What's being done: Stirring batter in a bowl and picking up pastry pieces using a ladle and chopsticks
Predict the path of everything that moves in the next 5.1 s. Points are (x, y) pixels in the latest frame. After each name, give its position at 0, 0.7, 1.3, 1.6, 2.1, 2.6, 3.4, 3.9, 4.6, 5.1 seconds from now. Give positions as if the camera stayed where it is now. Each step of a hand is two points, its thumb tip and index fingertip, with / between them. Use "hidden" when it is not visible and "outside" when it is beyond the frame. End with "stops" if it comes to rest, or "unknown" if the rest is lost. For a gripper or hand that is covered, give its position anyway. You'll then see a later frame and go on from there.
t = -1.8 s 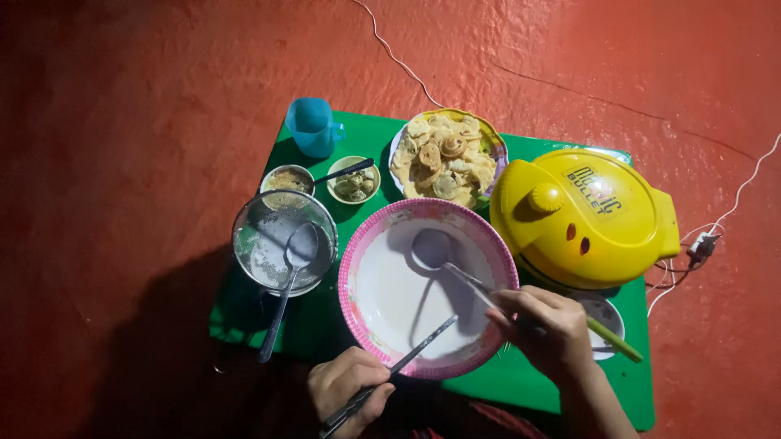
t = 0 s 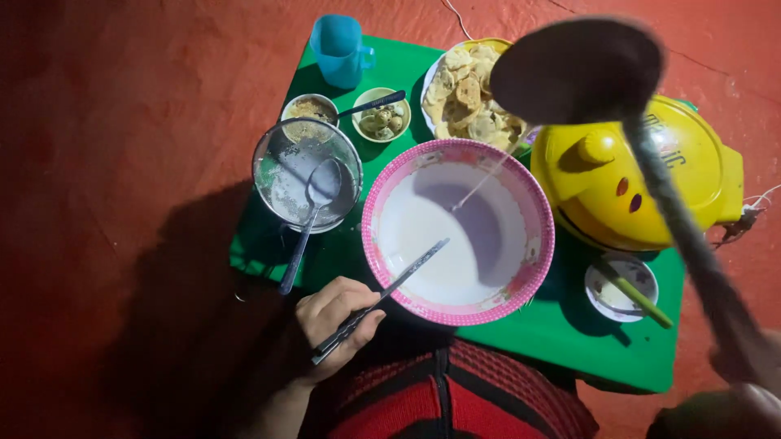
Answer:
metal ladle: hidden (495, 227) (450, 251) (507, 285) (458, 240) (497, 262) (459, 236) (441, 258) (412, 272) (412, 272)
pair of dark chopsticks: (381, 298) (390, 285) (384, 300) (418, 321) (410, 306) (385, 283) (382, 291) (431, 302) (446, 296) (443, 302)
left hand: (381, 310)/(375, 301) (389, 295)/(383, 289) (385, 304)/(381, 305) (418, 326)/(413, 324) (408, 312)/(402, 309) (386, 289)/(382, 289) (376, 296)/(370, 298) (431, 315)/(429, 307) (448, 316)/(449, 305) (438, 318)/(446, 309)

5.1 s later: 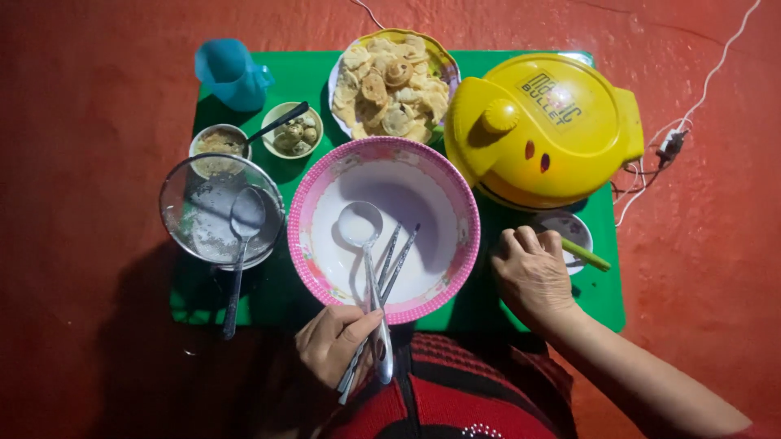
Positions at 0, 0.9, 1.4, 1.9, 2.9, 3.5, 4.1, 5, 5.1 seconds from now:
pair of dark chopsticks: (378, 307) (378, 309) (353, 307) (345, 297) (347, 265) stops
thin wooden toothpick: hidden hidden (489, 244) (465, 181) (422, 71) hidden hidden hidden hidden
left hand: (376, 325)/(383, 313) (377, 325)/(384, 314) (347, 322)/(358, 311) (341, 314)/(351, 303) (330, 308)/(335, 290) stops
right hand: (501, 262)/(505, 264) (502, 245)/(507, 253) (506, 251)/(511, 254) (546, 117)/(538, 102) (434, 51)/(433, 57) (446, 58)/(449, 57) (452, 49)/(452, 58) (456, 40)/(461, 51) (452, 41)/(458, 48)

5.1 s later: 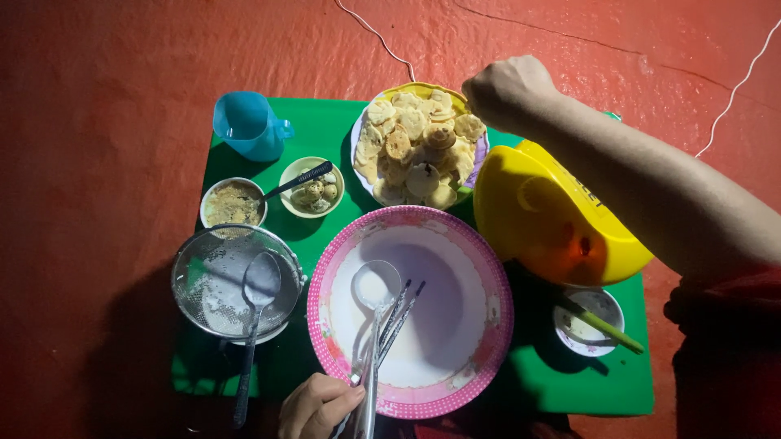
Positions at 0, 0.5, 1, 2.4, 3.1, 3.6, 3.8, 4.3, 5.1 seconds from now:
right hand: (481, 98)/(486, 105) (462, 111)/(464, 112) (449, 104)/(454, 110) (453, 116)/(456, 118) (462, 119)/(465, 131) (441, 120)/(459, 134) (458, 115)/(467, 129) (476, 101)/(487, 119) (479, 115)/(481, 114)

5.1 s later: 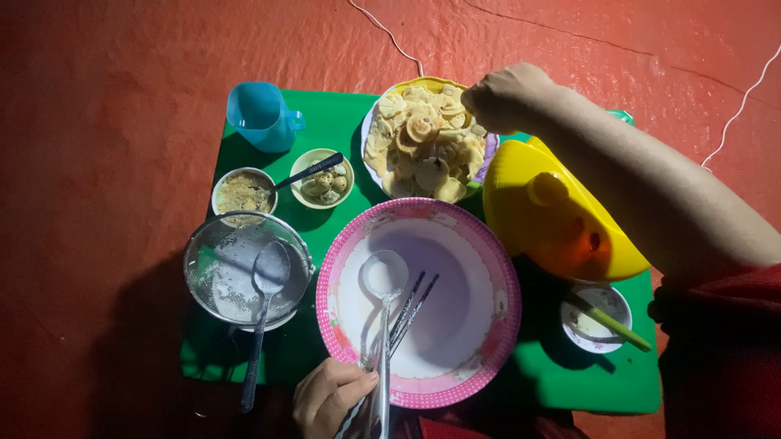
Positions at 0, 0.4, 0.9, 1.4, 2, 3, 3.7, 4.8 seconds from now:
pair of dark chopsticks: (389, 346) (391, 346) (390, 348) (387, 350) (383, 362) stops
left hand: (365, 390)/(378, 374) (367, 394)/(380, 374) (366, 393)/(380, 374) (363, 397)/(378, 376) (371, 397)/(381, 377) (376, 395)/(386, 377) (381, 403)/(387, 374) (378, 409)/(385, 375)
right hand: (487, 111)/(489, 111) (517, 115)/(507, 117) (506, 122)/(516, 133) (460, 107)/(467, 109) (419, 136)/(427, 142) (445, 138)/(447, 144) (428, 143)/(427, 151) (429, 152)/(421, 152)

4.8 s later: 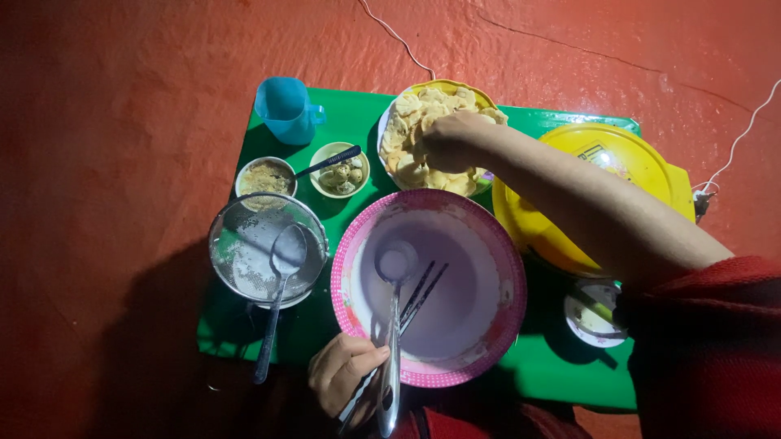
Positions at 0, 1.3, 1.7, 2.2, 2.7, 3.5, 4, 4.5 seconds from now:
pair of dark chopsticks: (393, 337) (390, 341) (390, 340) (387, 339) (392, 338) (392, 335) (394, 348) (399, 362)
thin wooden toothpick: hidden hidden hidden hidden hidden hidden (532, 246) (526, 332)
left hand: (383, 378)/(390, 351) (378, 375)/(387, 355) (377, 374)/(386, 353) (372, 373)/(383, 356) (377, 371)/(387, 353) (382, 369)/(390, 350) (387, 387)/(391, 360) (403, 383)/(399, 364)
right hand: (438, 152)/(431, 152) (418, 117)/(419, 126) (409, 117)/(424, 126) (420, 123)/(414, 123) (412, 149)/(417, 151) (513, 118)/(505, 123) (553, 263)/(561, 270) (551, 354)/(554, 348)

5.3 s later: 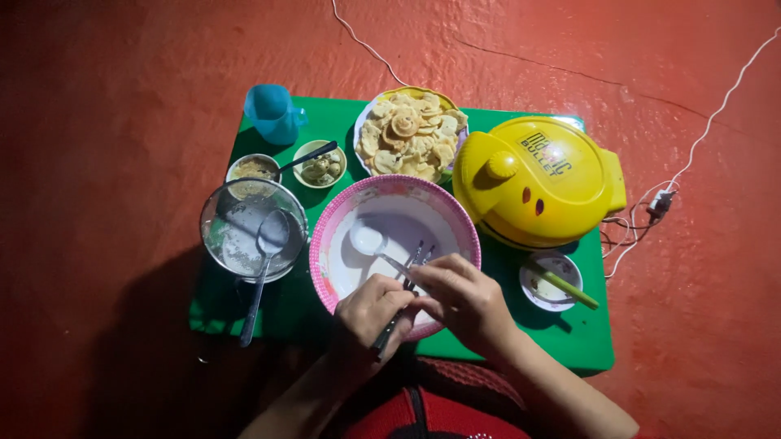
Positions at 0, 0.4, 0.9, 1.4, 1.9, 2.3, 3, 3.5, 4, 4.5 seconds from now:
metal ladle: (397, 265) (418, 251) (418, 261) (411, 260) (396, 281) (453, 271) (408, 294) (459, 265) (412, 251) (399, 253)
pair of dark chopsticks: (400, 300) (370, 298) (339, 289) (330, 286) (323, 300) (326, 305) (360, 331) (329, 307) (345, 321) (363, 322)
left hand: (408, 310)/(416, 298) (379, 301)/(376, 302) (347, 288)/(345, 290) (337, 289)/(338, 290) (326, 305)/(328, 301) (329, 303)/(331, 307) (355, 332)/(352, 343) (327, 311)/(329, 316) (338, 322)/(338, 333) (356, 326)/(357, 332)
right hand: (413, 300)/(414, 273) (443, 271)/(437, 253) (442, 290)/(443, 284) (435, 293)/(429, 269) (418, 308)/(413, 287) (459, 278)/(460, 271) (433, 293)/(429, 284) (475, 262)/(468, 258) (428, 272)/(423, 264) (423, 274)/(415, 260)

